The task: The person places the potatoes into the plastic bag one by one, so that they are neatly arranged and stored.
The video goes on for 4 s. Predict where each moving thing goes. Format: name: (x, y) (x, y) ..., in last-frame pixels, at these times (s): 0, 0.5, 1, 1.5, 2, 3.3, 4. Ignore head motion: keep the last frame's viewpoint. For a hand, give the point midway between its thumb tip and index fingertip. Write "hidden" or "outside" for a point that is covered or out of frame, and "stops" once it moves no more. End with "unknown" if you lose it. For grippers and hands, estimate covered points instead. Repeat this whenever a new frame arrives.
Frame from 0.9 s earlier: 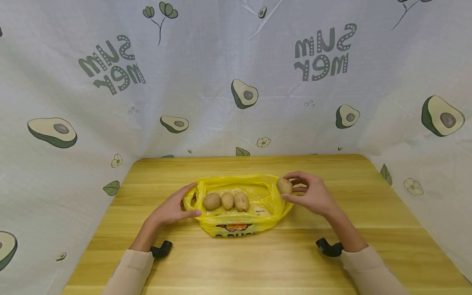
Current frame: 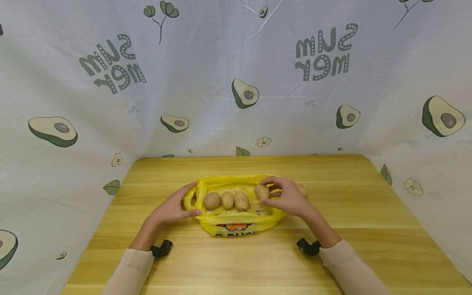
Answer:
light brown potato: (262, 193) (257, 198) (256, 202) stops
right hand: (269, 195) (263, 201) (262, 200) (263, 200) (271, 195) (304, 187) (305, 193)

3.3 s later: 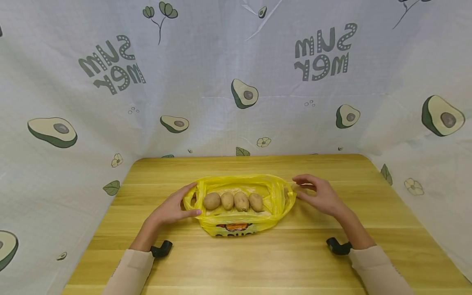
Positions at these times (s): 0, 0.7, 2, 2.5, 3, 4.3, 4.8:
light brown potato: (299, 191) (299, 191) (302, 193) (304, 188) (297, 184) (266, 192) (268, 199)
right hand: (304, 187) (305, 193) (310, 194) (312, 188) (303, 184) (272, 194) (275, 200)

